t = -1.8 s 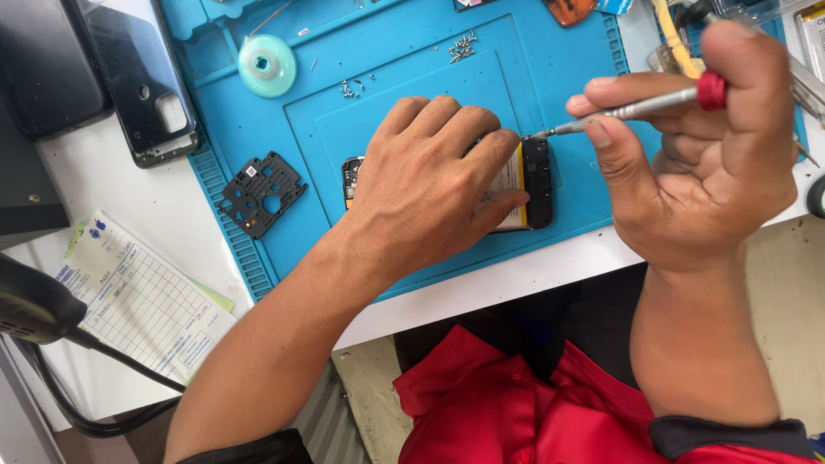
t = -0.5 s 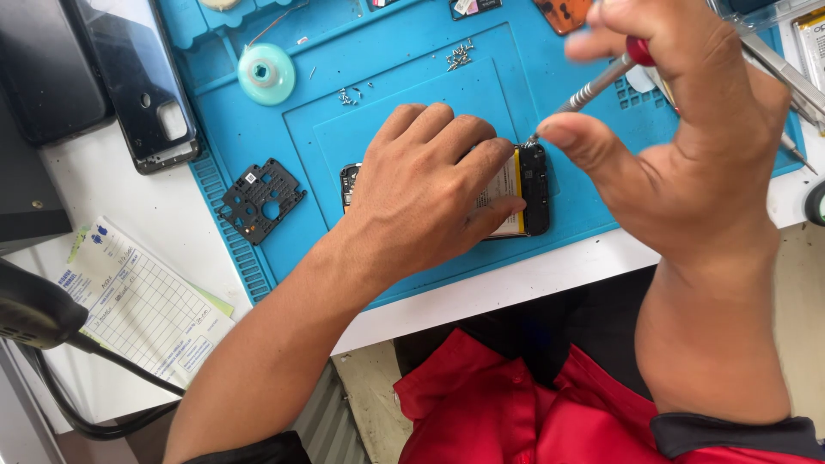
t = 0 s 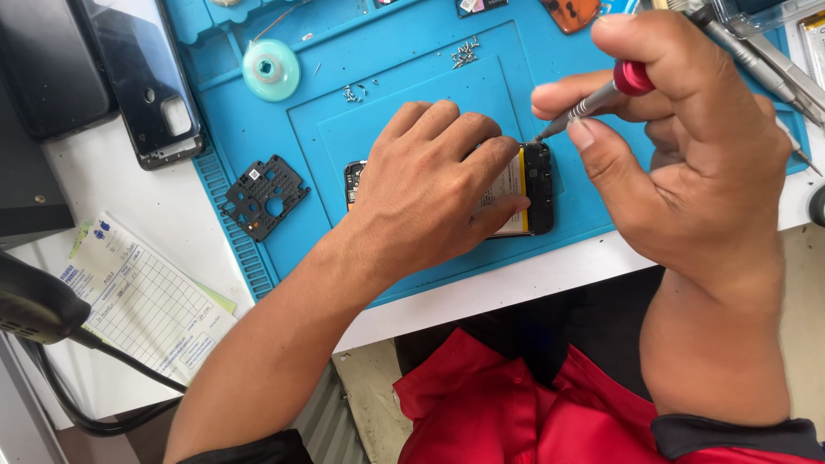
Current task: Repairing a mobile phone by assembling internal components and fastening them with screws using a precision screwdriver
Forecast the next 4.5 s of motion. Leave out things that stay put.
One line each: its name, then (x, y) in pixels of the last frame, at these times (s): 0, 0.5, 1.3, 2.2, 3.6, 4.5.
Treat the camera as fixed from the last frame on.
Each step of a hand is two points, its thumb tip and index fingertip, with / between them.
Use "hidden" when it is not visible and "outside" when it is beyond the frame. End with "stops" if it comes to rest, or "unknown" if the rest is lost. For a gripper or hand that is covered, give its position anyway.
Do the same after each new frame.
silver precision screwdriver with red cap: (590, 104) (595, 99) (593, 93) (596, 92) (623, 86) (667, 69)
left hand: (528, 202)/(505, 151) (527, 203)/(506, 152) (528, 201)/(507, 148) (524, 192)/(506, 149) (516, 164)/(505, 147) (500, 149)/(501, 157)
right hand: (570, 108)/(611, 28) (559, 104)/(622, 29) (571, 96)/(611, 22) (543, 116)/(622, 18) (567, 94)/outside (602, 76)/outside

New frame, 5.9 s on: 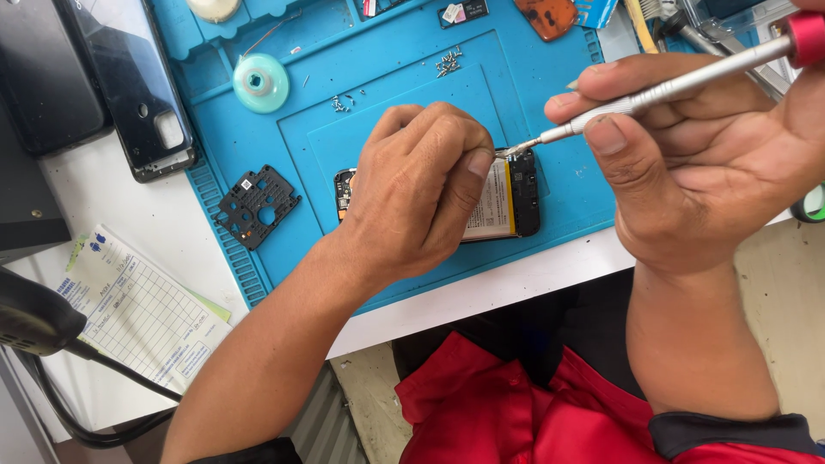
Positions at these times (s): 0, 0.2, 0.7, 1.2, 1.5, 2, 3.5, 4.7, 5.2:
silver precision screwdriver with red cap: (664, 93) (651, 105) (603, 152) (580, 163) (574, 156) (591, 145) (575, 151) stops
left hand: (477, 152)/(483, 161) (478, 154)/(491, 153) (482, 179)/(492, 163) (481, 179)/(494, 164) (487, 178)/(497, 162) (490, 176)/(495, 163) (489, 179)/(498, 163) (486, 176)/(498, 161) (492, 172)/(497, 162)
right hand: (603, 105)/(775, 9) (589, 118)/(745, 8) (567, 160)/(649, 79) (553, 183)/(600, 116) (550, 177)/(593, 104) (535, 180)/(616, 94) (528, 185)/(591, 99) (545, 170)/(587, 94) (534, 164)/(590, 93)

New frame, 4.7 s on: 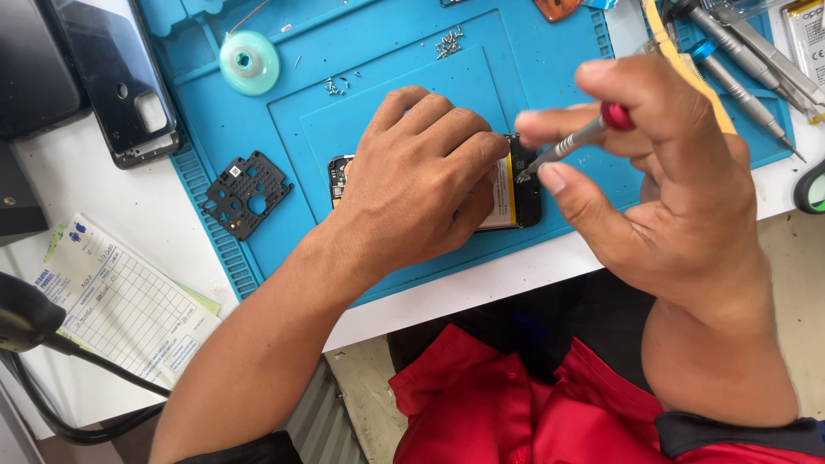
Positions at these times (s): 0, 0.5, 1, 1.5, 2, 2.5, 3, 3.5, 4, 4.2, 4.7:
silver precision screwdriver with red cap: (574, 142) (576, 140) (594, 127) (621, 111) (698, 91) (690, 92) (684, 107) (623, 110) (616, 112) (592, 134) (614, 113)
left hand: (486, 166)/(499, 149) (492, 162)/(497, 151) (506, 168)/(511, 154) (514, 153)/(510, 160) (501, 148)/(508, 141) (505, 151)/(506, 147) (512, 162)/(512, 154) (513, 176)/(517, 132) stops
right hand: (548, 159)/(594, 78) (536, 153)/(598, 77) (545, 147)/(650, 44) (552, 128)/(690, 20) (602, 104)/outside (603, 104)/(809, 1) (597, 114)/(807, 3) (572, 134)/(681, 22) (569, 137)/(657, 35) (569, 152)/(609, 71) (552, 139)/(645, 41)

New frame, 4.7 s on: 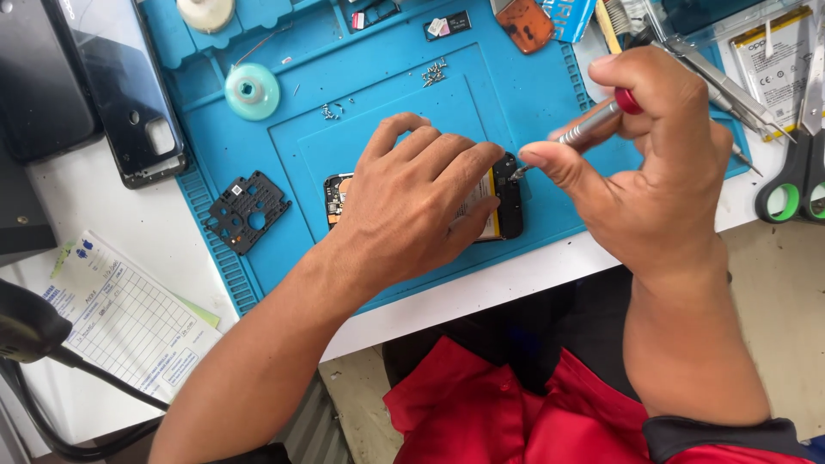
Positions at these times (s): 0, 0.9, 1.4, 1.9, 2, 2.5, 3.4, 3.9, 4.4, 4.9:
silver precision screwdriver with red cap: (577, 133) (566, 141) (566, 133) (564, 140) (576, 136) (596, 130) (591, 127) (593, 129) (605, 126) (609, 125)
left hand: (497, 194)/(494, 153) (493, 184)/(497, 153) (490, 188)/(494, 157) (491, 188)/(494, 160) (492, 188)/(495, 158) (497, 180)/(487, 171) (485, 174)/(482, 174) (491, 177)/(482, 172) (488, 180)/(482, 179) (476, 180)/(473, 169)
right hand: (525, 157)/(599, 71) (546, 152)/(582, 77) (535, 155)/(579, 71) (530, 159)/(582, 75) (540, 156)/(609, 68) (547, 156)/(646, 67) (541, 162)/(626, 63) (550, 160)/(625, 61) (559, 158)/(635, 52) (562, 158)/(635, 50)

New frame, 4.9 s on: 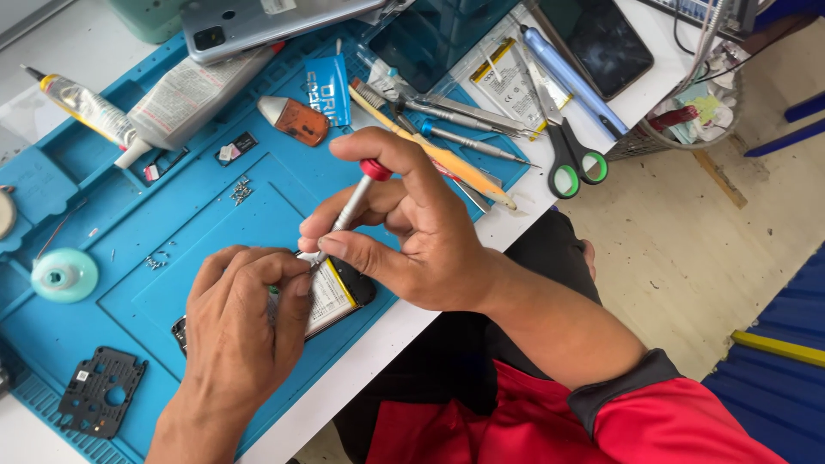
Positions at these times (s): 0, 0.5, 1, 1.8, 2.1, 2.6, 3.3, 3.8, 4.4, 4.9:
silver precision screwdriver with red cap: (349, 211) (346, 217) (346, 216) (354, 209) (372, 193) (363, 204) stops
left hand: (301, 274)/(293, 267) (293, 279)/(289, 282) (284, 279)/(286, 282) (282, 279)/(282, 282) (286, 276)/(285, 273) (280, 276)/(288, 270) (285, 272)/(284, 270) (292, 269)/(284, 272) (297, 267)/(285, 273) (322, 275)/(286, 263)
right hand: (327, 250)/(336, 153) (325, 254)/(331, 157) (327, 240)/(354, 154) (336, 218)/(368, 146) (356, 199)/(394, 131) (343, 216)/(385, 139) (349, 233)/(382, 145) (349, 235)/(379, 145) stops

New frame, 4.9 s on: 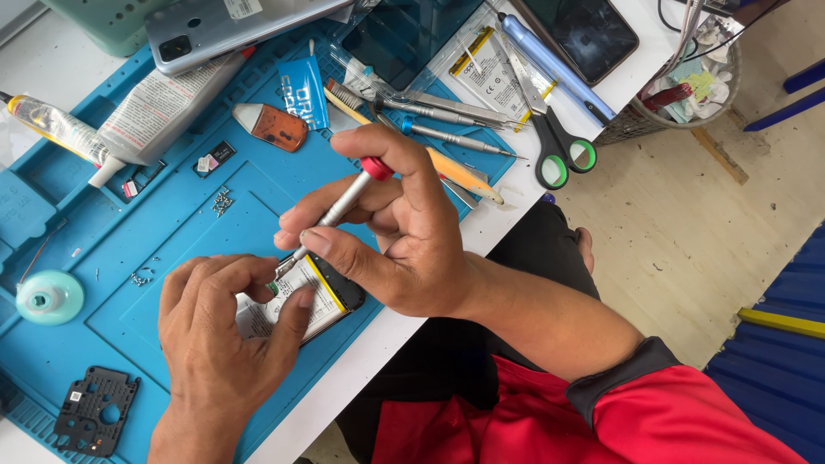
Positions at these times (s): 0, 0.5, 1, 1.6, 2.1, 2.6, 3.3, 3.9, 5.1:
silver precision screwdriver with red cap: (335, 213) (358, 193) (334, 225) (325, 228) (327, 234) (323, 223) (325, 229) (321, 239) (323, 238)
left hand: (304, 282)/(265, 273) (348, 309)/(281, 243) (354, 308)/(284, 242) (355, 310)/(281, 244) (356, 310)/(284, 244) (346, 306)/(288, 260) (338, 298)/(287, 257) (287, 274)/(292, 285) (253, 292)/(269, 296)
right hand: (315, 243)/(337, 147) (337, 216)/(351, 119) (320, 234)/(310, 168) (316, 239)/(303, 181) (318, 245)/(306, 192) (316, 246)/(303, 169) (317, 248)/(301, 182) (306, 266)/(303, 181) (310, 256)/(334, 176)

